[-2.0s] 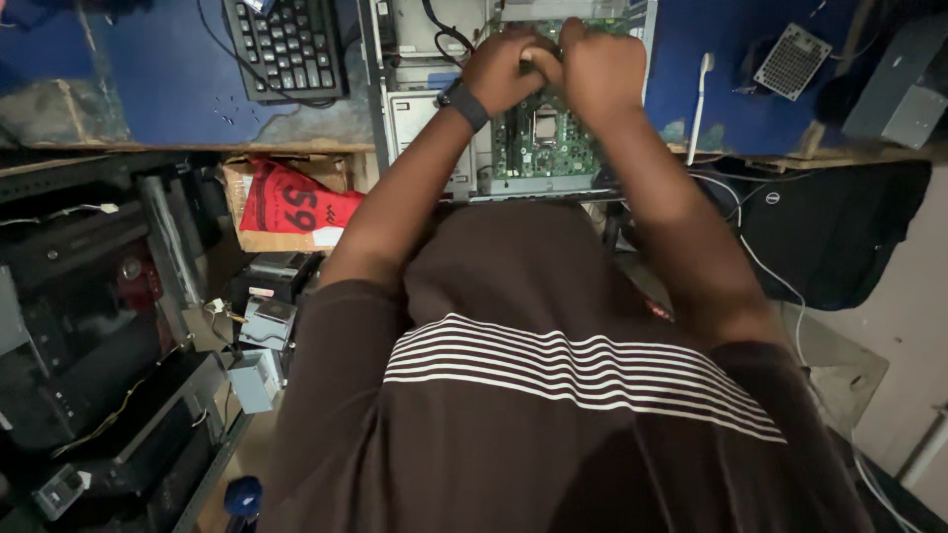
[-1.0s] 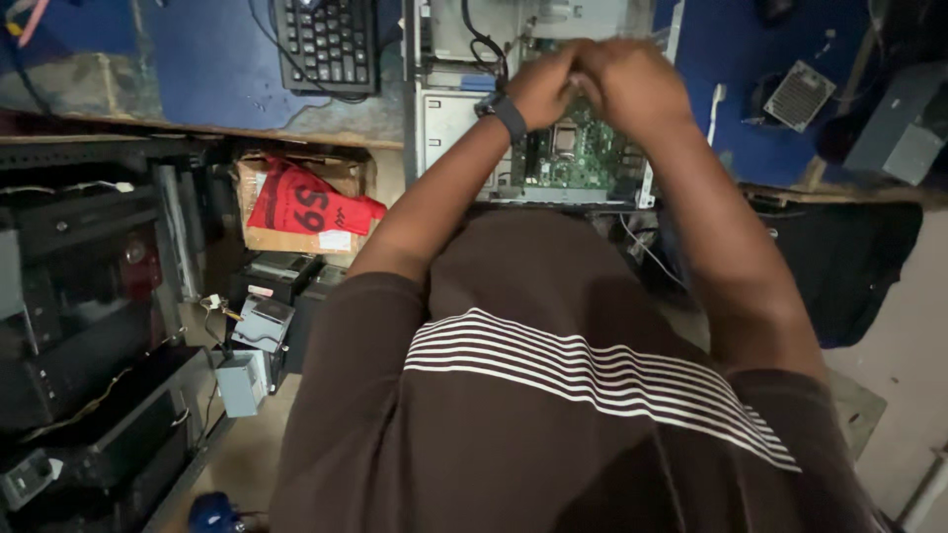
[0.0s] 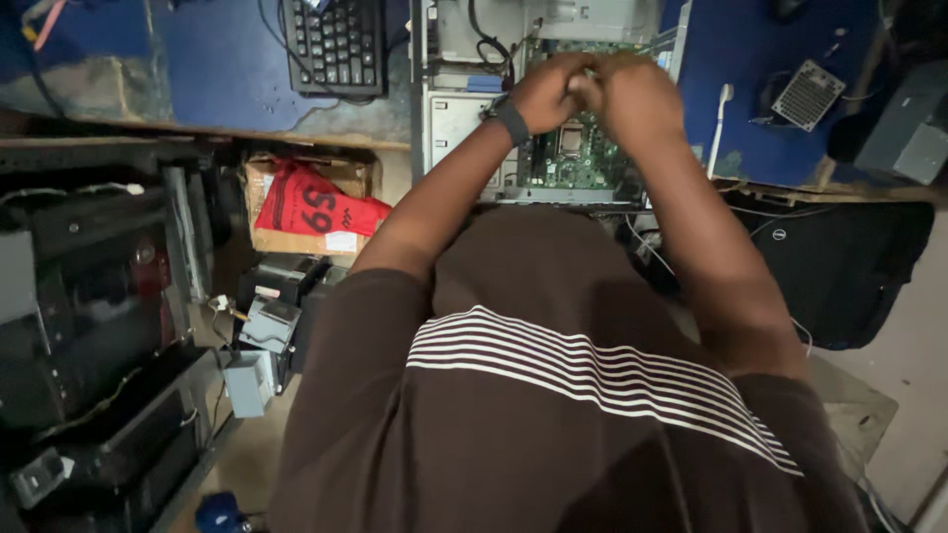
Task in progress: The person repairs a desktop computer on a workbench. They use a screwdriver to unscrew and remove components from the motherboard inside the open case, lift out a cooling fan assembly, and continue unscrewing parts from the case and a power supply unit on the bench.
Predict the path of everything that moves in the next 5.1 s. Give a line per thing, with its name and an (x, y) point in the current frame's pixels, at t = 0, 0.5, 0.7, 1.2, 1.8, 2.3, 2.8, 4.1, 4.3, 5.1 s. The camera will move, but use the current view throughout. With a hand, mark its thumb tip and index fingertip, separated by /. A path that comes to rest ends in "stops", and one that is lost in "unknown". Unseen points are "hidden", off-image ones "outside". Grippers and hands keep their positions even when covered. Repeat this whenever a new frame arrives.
green-handled screwdriver: (588, 74) (586, 72) (573, 76) (482, 113) (389, 151) (376, 28) (362, 26) (483, 149) (484, 147) (521, 167)
open desktop computer case: (542, 92) (542, 92) (542, 92) (542, 92) (539, 77) outside outside (595, 12) stops
grey power supply unit: (907, 124) (907, 124) (907, 124) (907, 124) (907, 124) (907, 124) (907, 124) (947, 131) outside outside
left hand: (588, 96)/(601, 67) (584, 87)/(595, 66) (580, 87)/(591, 61) (460, 133)/(476, 68) (443, 195)/(412, 150) (446, 59)/(395, 12) (441, 20)/outside (525, 165)/(509, 134) (527, 165)/(509, 135) (621, 188)/(545, 144)
right hand: (577, 84)/(594, 63) (579, 76)/(610, 82) (575, 86)/(598, 80) (656, 146)/(693, 123) (642, 166)/(642, 172) (648, 46)/(644, 75) (714, 39)/(722, 31) (900, 160)/outside outside (911, 247)/outside

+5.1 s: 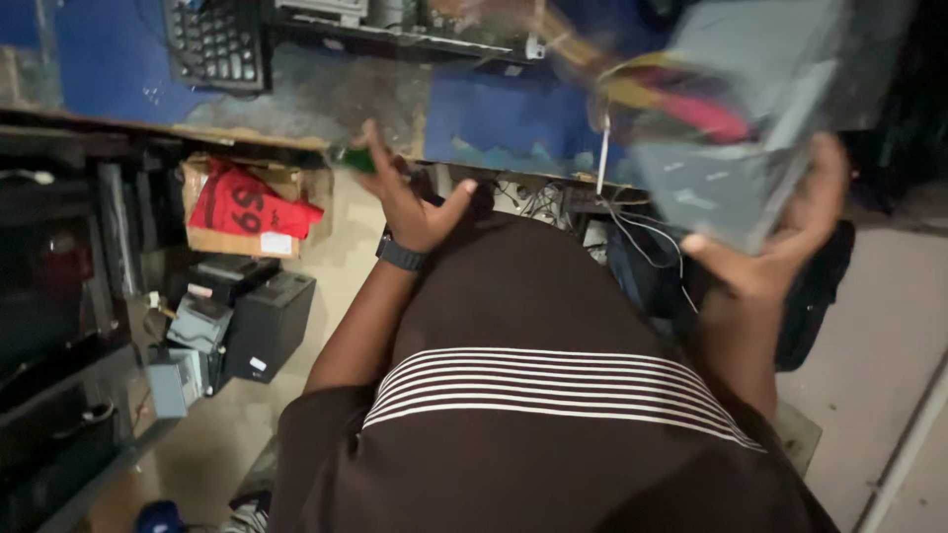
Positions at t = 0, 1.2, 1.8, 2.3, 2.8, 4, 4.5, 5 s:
green-handled screwdriver: (353, 157) (350, 116) (386, 120) (429, 154) (406, 158) (468, 188) (477, 192) (477, 199)
grey power supply unit: (741, 126) (495, 130) (489, 128) stops
left hand: (466, 184)/(375, 135) (384, 133)/(377, 114) (392, 158)/(393, 131) (422, 165)/(423, 136) (360, 148)/(356, 134) unknown
right hand: (691, 239)/(813, 130) (530, 162)/(524, 105) (512, 166)/(522, 92) (417, 165)/(419, 139) (415, 171)/(413, 151) (468, 203)/(473, 192) (479, 211)/(482, 203) (477, 218)/(483, 210)

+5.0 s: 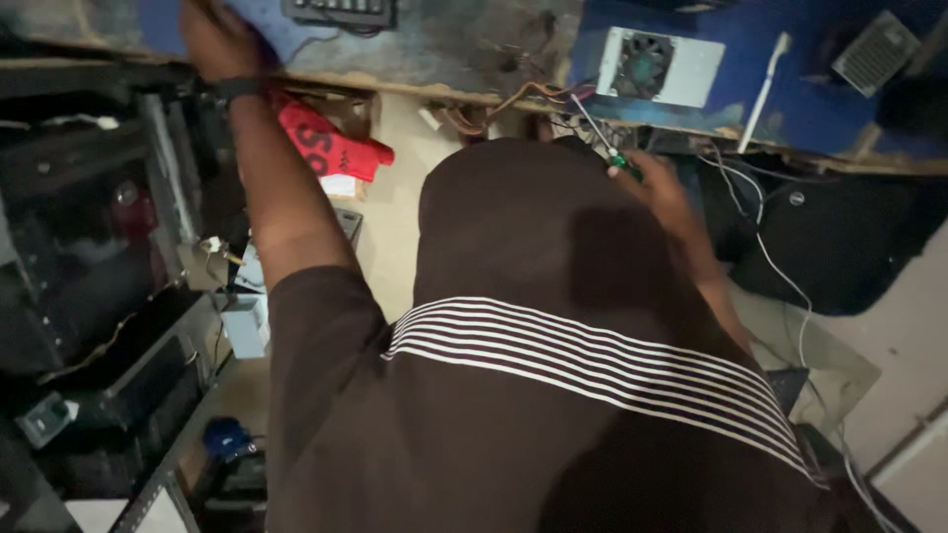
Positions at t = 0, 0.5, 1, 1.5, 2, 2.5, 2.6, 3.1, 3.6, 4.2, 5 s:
green-handled screwdriver: (612, 151) (613, 139) (616, 143) (632, 139) (698, 139) (778, 126) (778, 120) (802, 67) (794, 57) (763, 45) (772, 18)
small screw: hidden hidden (568, 75) (591, 72) (652, 76) (688, 81) (692, 80) hidden hidden hidden hidden
left hand: outside (494, 68)/(498, 52) (556, 72)/(567, 67) (583, 71)/(594, 67) (643, 74)/(656, 67) (677, 87)/(687, 76) (683, 83)/(693, 75) (698, 51)/(720, 48) (679, 53)/(713, 42) (737, 61)/(747, 38) (744, 39)/(772, 5)
right hand: (612, 173)/(614, 162) (622, 162)/(616, 157) (625, 167)/(620, 158) (645, 159)/(629, 157) (736, 144)/(727, 139) (810, 149)/(814, 135) (804, 140)/(808, 126) (800, 64)/(810, 56) (786, 52)/(796, 43) (748, 29)/(790, 49) (791, 47)/(796, 27)

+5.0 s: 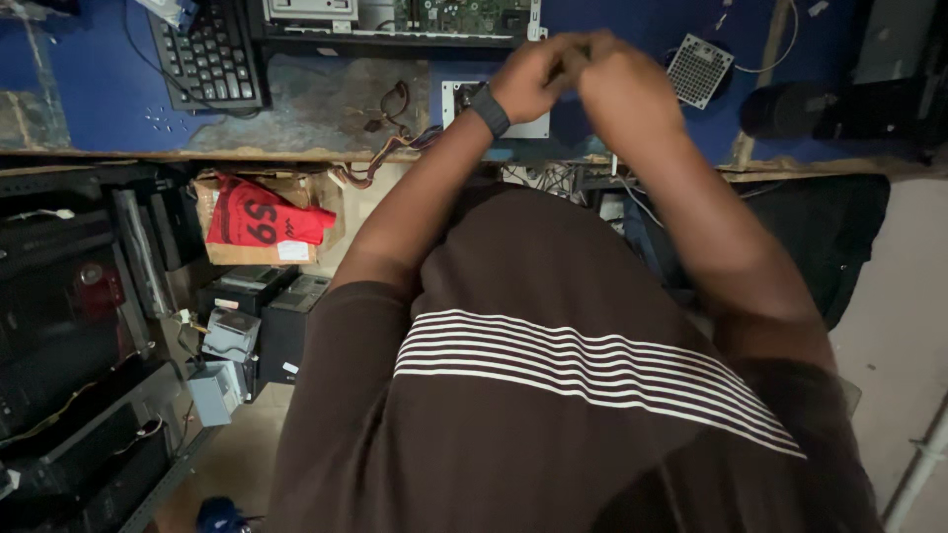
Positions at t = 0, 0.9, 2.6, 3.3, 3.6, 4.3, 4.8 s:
green-handled screwdriver: (575, 56) (568, 54) (472, 143) (459, 156) (443, 157) (437, 161) (462, 176)
small screw: hidden hidden hidden hidden hidden (377, 108) (408, 129)
left hand: (571, 78)/(585, 47) (570, 79)/(580, 46) (139, 116)/(131, 104) unknown
right hand: (584, 77)/(584, 61) (584, 67)/(592, 53) (487, 156)/(484, 162) (476, 173)/(471, 174) (453, 173)/(456, 176) (451, 181)/(453, 189) (492, 183)/(492, 179)

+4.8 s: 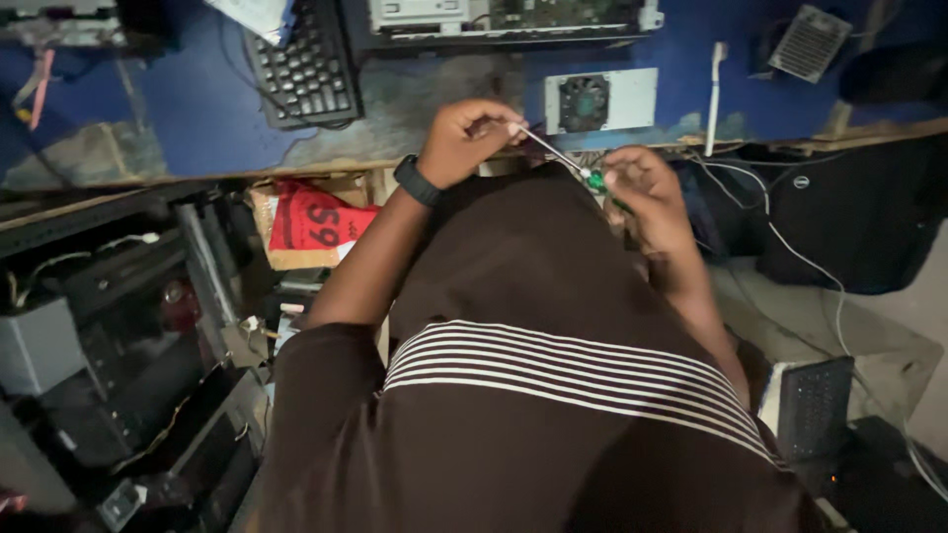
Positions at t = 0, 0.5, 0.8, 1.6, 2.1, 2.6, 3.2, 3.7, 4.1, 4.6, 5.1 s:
green-handled screwdriver: (581, 170) (683, 160) (709, 141) (707, 129) (674, 111) (679, 109) (684, 118) (702, 117) (692, 116) (688, 103) (683, 103)
small screw: (520, 126) (601, 140) hidden hidden hidden hidden hidden hidden hidden hidden hidden
left hand: (510, 130)/(517, 122) (597, 142)/(604, 132) (631, 130)/(650, 124) (615, 133)/(646, 109) (647, 127)/(643, 116) (672, 134)/(675, 116) (680, 129)/(680, 103) (684, 133)/(686, 107) (681, 131)/(698, 100) (675, 112)/(694, 88) (678, 114)/(696, 78)
right hand: (616, 176)/(611, 171) (729, 168)/(724, 163) (730, 142)/(729, 135) (701, 126)/(703, 121) (660, 108)/(703, 109) (682, 101)/(716, 103) (693, 121)/(720, 115) (707, 116)/(739, 118) (714, 127)/(729, 114) (708, 114)/(713, 90) (710, 113)/(711, 88)

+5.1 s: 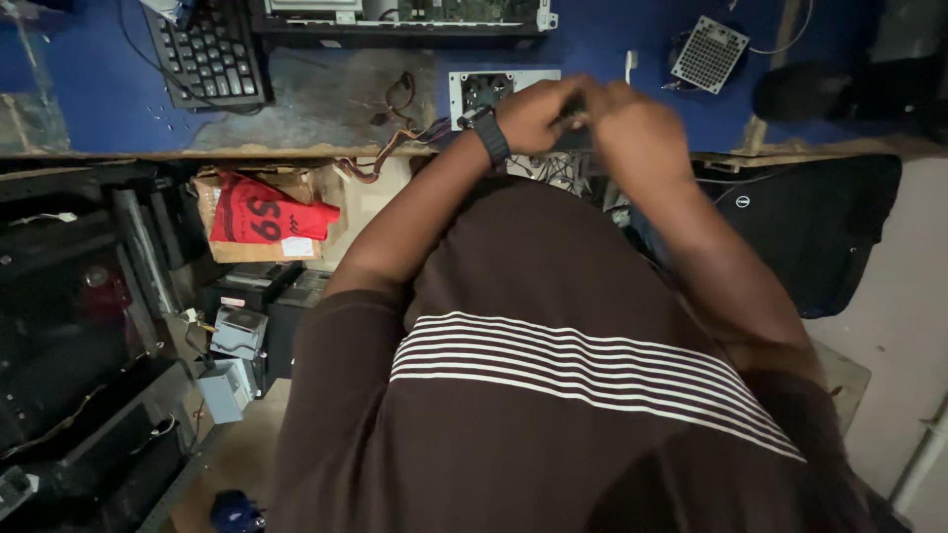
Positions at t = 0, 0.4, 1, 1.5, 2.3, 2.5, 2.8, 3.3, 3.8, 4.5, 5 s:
green-handled screwdriver: (575, 107) (532, 130) (493, 130) (490, 145) (434, 152) (428, 155) (436, 159) (445, 174) (467, 172) (511, 158) (578, 99)
small screw: hidden hidden hidden hidden hidden (351, 116) (357, 118) (377, 129) (419, 148) hidden hidden
left hand: (579, 119)/(594, 84) (515, 136)/(517, 117) (186, 115)/(179, 108) (160, 106)/(147, 110) (300, 99)/(307, 91) (331, 106)/(341, 100) (348, 117)/(360, 111) (367, 128)/(377, 124) (409, 149)/(416, 143) (479, 150)/(494, 138) (538, 103)/(571, 77)
right hand: (590, 115)/(590, 90) (540, 143)/(551, 122) (499, 150)/(516, 151) (496, 164)/(510, 171) (446, 168)/(450, 172) (441, 176)/(445, 179) (447, 180)/(450, 185) (455, 182)/(450, 189) (520, 182)/(507, 185) (507, 164)/(519, 150) (569, 97)/(581, 89)

